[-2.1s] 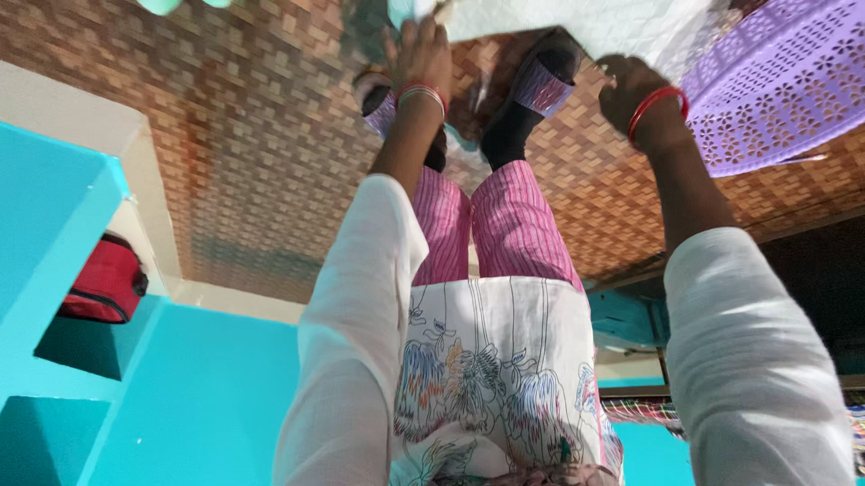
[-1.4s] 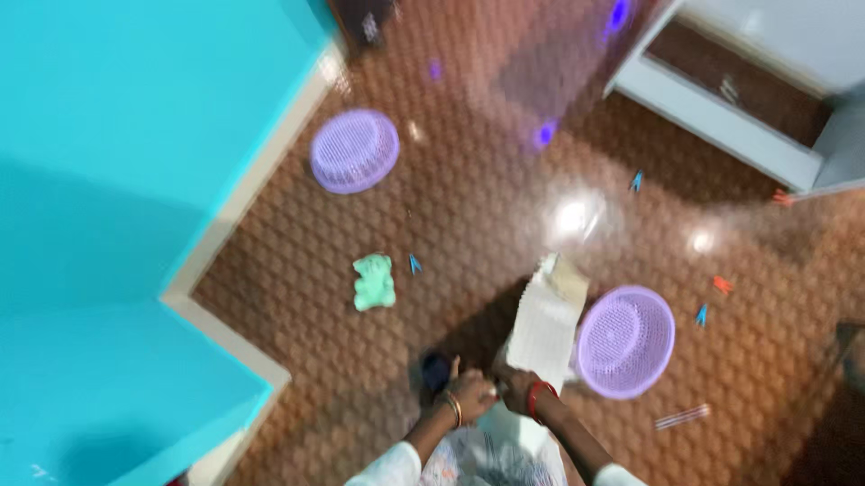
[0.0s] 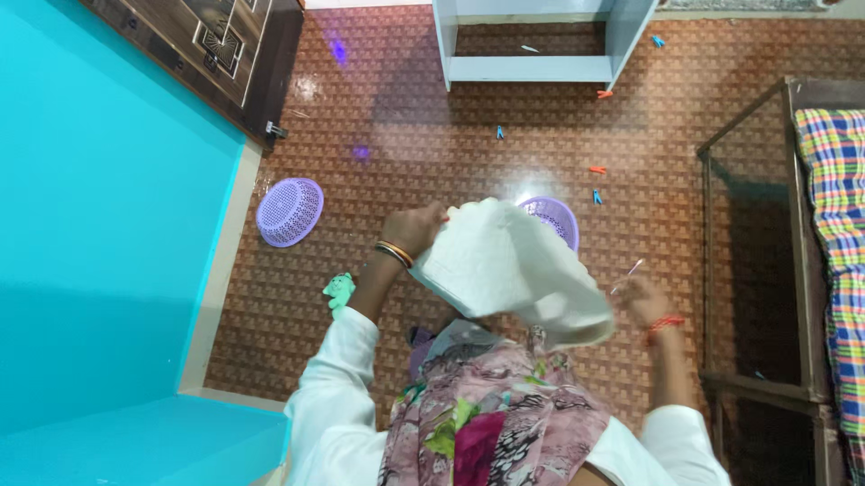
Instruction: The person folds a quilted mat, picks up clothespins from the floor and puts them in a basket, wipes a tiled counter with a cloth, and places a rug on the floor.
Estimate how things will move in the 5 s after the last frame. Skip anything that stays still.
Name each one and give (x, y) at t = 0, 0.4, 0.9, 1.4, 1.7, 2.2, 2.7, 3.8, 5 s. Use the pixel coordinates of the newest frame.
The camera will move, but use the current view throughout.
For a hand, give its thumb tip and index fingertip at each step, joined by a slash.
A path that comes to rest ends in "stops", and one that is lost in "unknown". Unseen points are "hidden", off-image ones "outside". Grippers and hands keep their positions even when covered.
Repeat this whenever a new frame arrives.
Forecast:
cream quilted mat: (514, 267) (521, 316) (557, 300) (621, 301) (611, 306) (581, 286) (604, 299) (633, 325) (558, 258)
left hand: (452, 222)/(442, 218) (600, 297)/(617, 275) (576, 240)/(578, 238) (611, 308)/(620, 268) (604, 294)/(606, 282) (574, 256)/(571, 249) (531, 257)/(530, 247) (579, 331)/(596, 302) (404, 244)/(411, 239)
right hand: (620, 294)/(613, 280) (585, 308)/(589, 280) (624, 307)/(627, 305) (618, 297)/(618, 284) (640, 329)/(639, 318) (651, 336)/(652, 327) (776, 325)/(782, 320) (663, 327)/(665, 316) (637, 268)/(638, 264)

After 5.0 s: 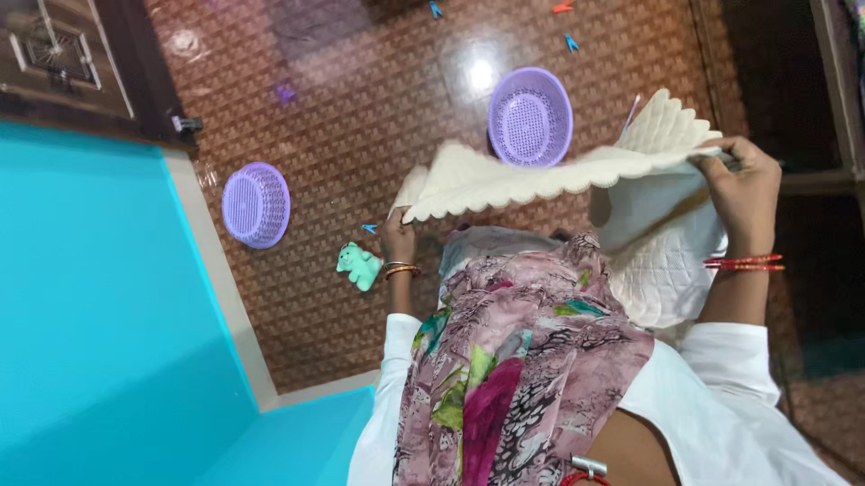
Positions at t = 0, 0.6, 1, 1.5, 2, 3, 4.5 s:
cream quilted mat: (595, 175) (727, 187) (859, 184) outside outside outside outside
left hand: (410, 217)/(414, 209) (502, 160)/(505, 154) (617, 104)/(623, 97) (756, 48)/(773, 38) outside outside outside
right hand: (699, 162)/(700, 156) (844, 219)/(851, 213) outside outside outside outside outside

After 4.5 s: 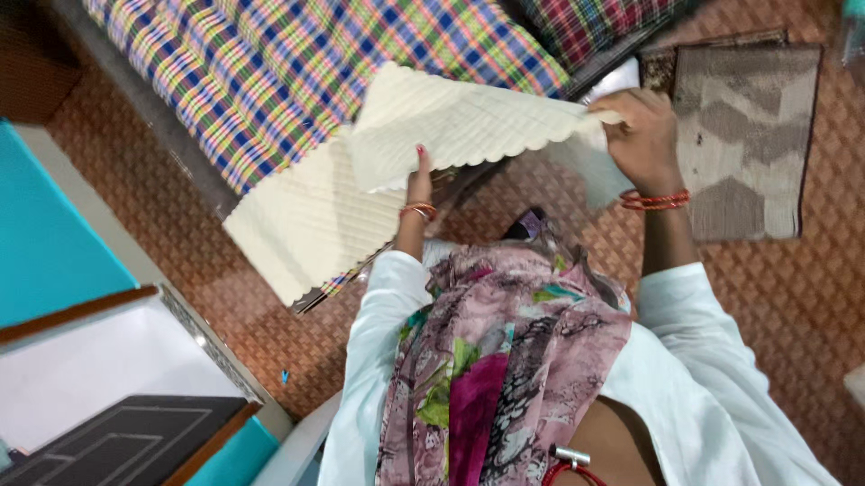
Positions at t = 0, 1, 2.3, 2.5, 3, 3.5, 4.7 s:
cream quilted mat: (406, 149) (499, 29) outside (557, 4) outside outside outside
left hand: (424, 149)/(436, 171) outside outside outside outside outside outside
right hand: (598, 114)/(593, 115) outside outside outside outside outside outside

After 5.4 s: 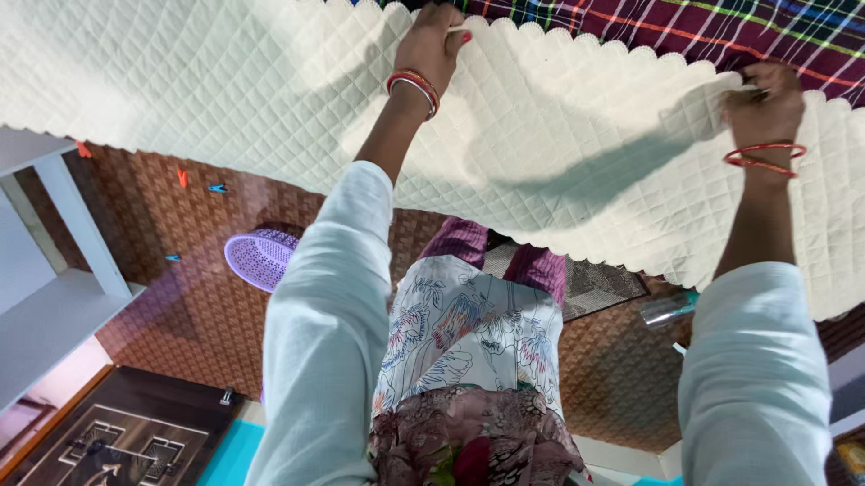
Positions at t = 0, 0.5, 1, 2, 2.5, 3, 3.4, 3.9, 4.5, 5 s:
cream quilted mat: (419, 115) (474, 116) (519, 118) (516, 109) (460, 88) (331, 43) (331, 43) (331, 43) (331, 43) (169, 19)
left hand: (459, 31)/(456, 25) (542, 116)/(538, 64) (611, 180)/(611, 135) (627, 225)/(645, 175) (417, 213)/(411, 186) (247, 103)/(187, 72) (268, 96)/(227, 67) (252, 98)/(232, 80) (164, 97)/(165, 68) outside
right hand: (734, 95)/(746, 78) (651, 125)/(700, 80) (798, 232)/(844, 194) (845, 208)/outside (456, 150)/(445, 97) (329, 88)/(298, 22) (317, 78)/(301, 11) (306, 86)/(286, 20) (288, 68)/(294, 22) outside

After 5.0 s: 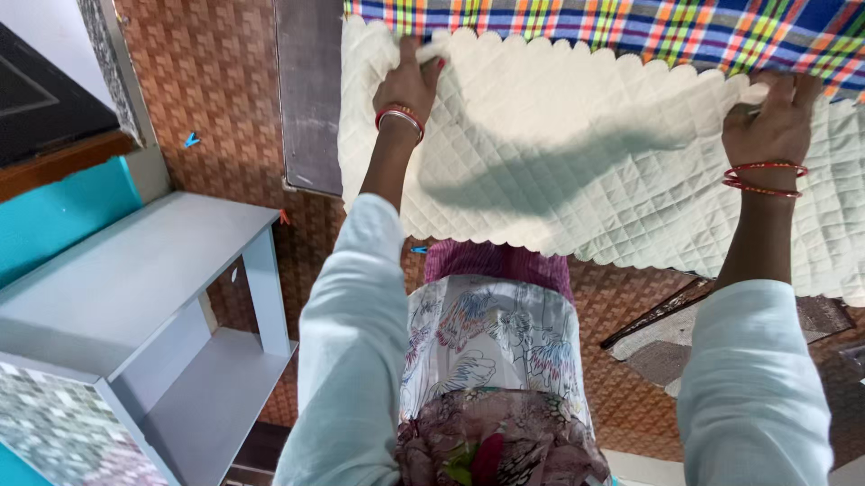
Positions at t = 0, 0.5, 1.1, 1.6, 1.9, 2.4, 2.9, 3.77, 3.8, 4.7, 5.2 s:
cream quilted mat: (649, 162) (654, 147) (753, 195) stops
left hand: (437, 59)/(414, 36) (449, 72)/(410, 16) (468, 167)/(437, 118) (471, 164)/(438, 121) (576, 244)/(567, 205) (646, 373)/(648, 358) (737, 450)/(740, 430) (680, 477)/(683, 468) (677, 482)/(680, 474) outside outside
right hand: (758, 123)/(765, 83) (689, 114)/(737, 56) (559, 191)/(583, 152) (556, 211)/(579, 175) (588, 281)/(599, 258) (610, 418)/(618, 408) (587, 435)/(590, 427) (523, 446)/(514, 437) (525, 450)/(516, 441) outside (568, 468)/(555, 459)

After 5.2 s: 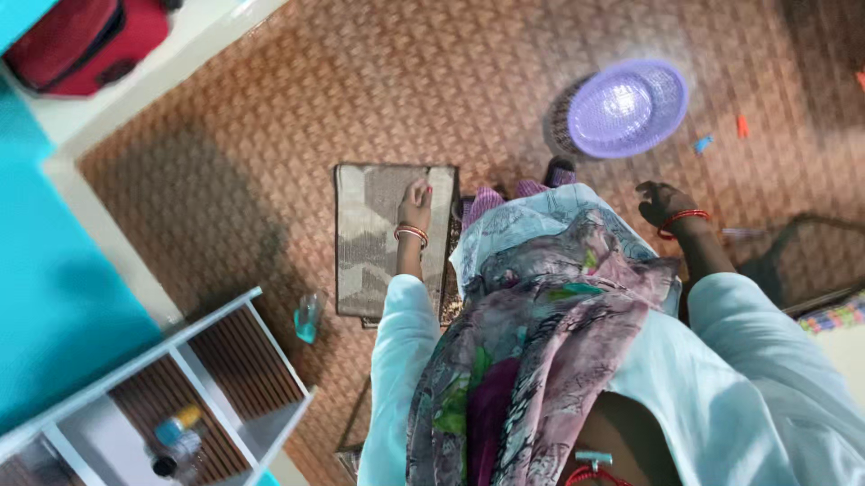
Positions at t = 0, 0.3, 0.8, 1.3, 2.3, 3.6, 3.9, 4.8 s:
purple plastic basket: (627, 108) (627, 108) (627, 108) (627, 108) (628, 98) (669, 118) (666, 119) (694, 131)
blue clothespin: (703, 143) (703, 143) (703, 143) (703, 143) (703, 143) hidden (708, 154) (736, 142)
orange clothespin: (741, 126) (741, 126) (741, 126) (741, 126) (741, 126) hidden hidden (723, 119)
left hand: (434, 189)/(422, 186) (499, 175)/(490, 164) (663, 167)/(656, 154) (736, 162)/(727, 149) (680, 163)/(672, 166) (678, 149)/(662, 144) (680, 149)/(664, 142) (699, 160)/(684, 144)
right hand: (637, 202)/(634, 184) (657, 227)/(651, 211) (791, 251)/(790, 233) (792, 226)/(791, 216) (662, 122)/(661, 113) unknown

